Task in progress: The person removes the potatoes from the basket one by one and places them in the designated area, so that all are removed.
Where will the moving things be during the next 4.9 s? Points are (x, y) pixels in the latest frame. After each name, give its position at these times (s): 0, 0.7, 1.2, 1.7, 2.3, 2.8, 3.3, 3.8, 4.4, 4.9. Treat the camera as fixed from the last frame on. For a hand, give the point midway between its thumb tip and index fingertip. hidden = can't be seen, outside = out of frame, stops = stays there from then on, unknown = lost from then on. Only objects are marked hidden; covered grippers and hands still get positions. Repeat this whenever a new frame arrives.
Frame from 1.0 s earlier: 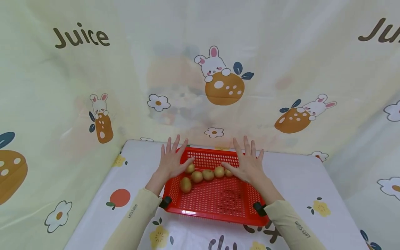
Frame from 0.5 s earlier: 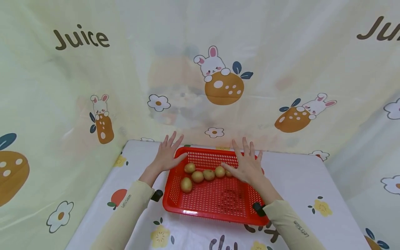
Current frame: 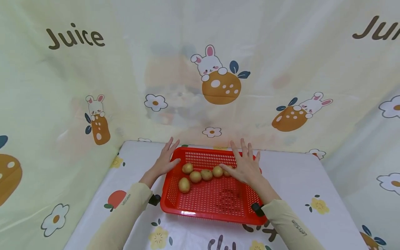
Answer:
left hand: (186, 148) (187, 153) (188, 153) (188, 155) (188, 158) stops
right hand: (231, 152) (235, 153) (238, 156) (240, 157) (240, 160) (242, 163) (243, 166) (239, 169) stops

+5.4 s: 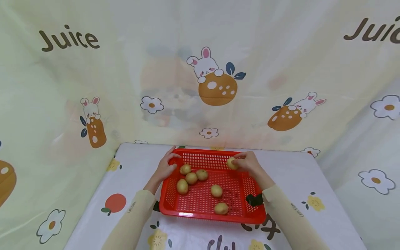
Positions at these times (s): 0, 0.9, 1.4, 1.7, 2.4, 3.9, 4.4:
yellow oval potato: (233, 163) (263, 154) (272, 168) (273, 173) (273, 177) stops
right hand: (238, 159) (268, 149) (278, 163) (280, 168) (279, 171) (264, 154) (248, 157)

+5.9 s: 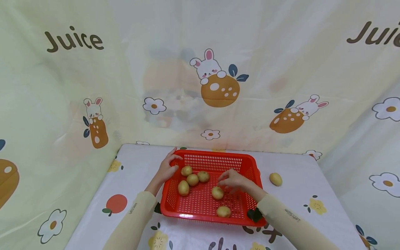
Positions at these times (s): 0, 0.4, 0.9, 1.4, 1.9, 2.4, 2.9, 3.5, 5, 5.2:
pale round potato: (217, 192) (217, 192) (216, 194) (216, 194) (218, 189) (223, 175) (234, 166) (206, 194) stops
right hand: (224, 182) (222, 184) (220, 185) (220, 185) (222, 182) (229, 167) (241, 159) (238, 165) (213, 172) (211, 170)

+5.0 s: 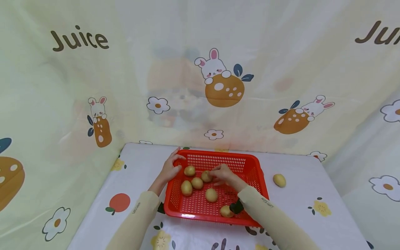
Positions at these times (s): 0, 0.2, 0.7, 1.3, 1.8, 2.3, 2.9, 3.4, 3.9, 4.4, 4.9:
brownish round potato: (206, 176) (206, 177) (205, 177) (210, 175) (220, 168) (244, 160) (268, 170) (283, 180) (283, 192) (281, 197) (282, 196)
right hand: (216, 172) (214, 170) (211, 170) (218, 169) (227, 162) (252, 156) (276, 164) (290, 175) (289, 187) (287, 191) (290, 187)

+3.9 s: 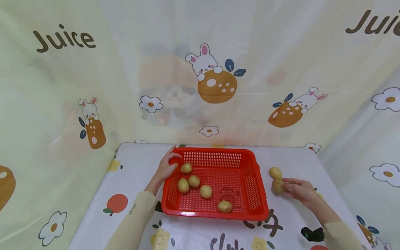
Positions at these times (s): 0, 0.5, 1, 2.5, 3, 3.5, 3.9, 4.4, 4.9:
right hand: (284, 180) (283, 184) (285, 181) (245, 165) (232, 179) (229, 189) (230, 194) (227, 198) (223, 200)

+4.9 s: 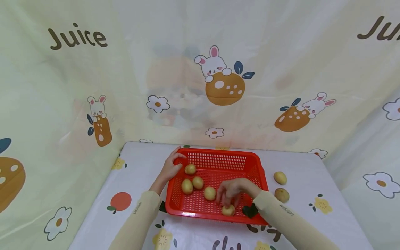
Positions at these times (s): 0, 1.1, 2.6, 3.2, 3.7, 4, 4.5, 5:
oblong yellow potato: (228, 210) (227, 210) (249, 186) (274, 185) (290, 195) (296, 202) (298, 207) (295, 211)
right hand: (227, 202) (228, 204) (250, 181) (277, 179) (293, 187) (300, 194) (302, 199) (298, 204)

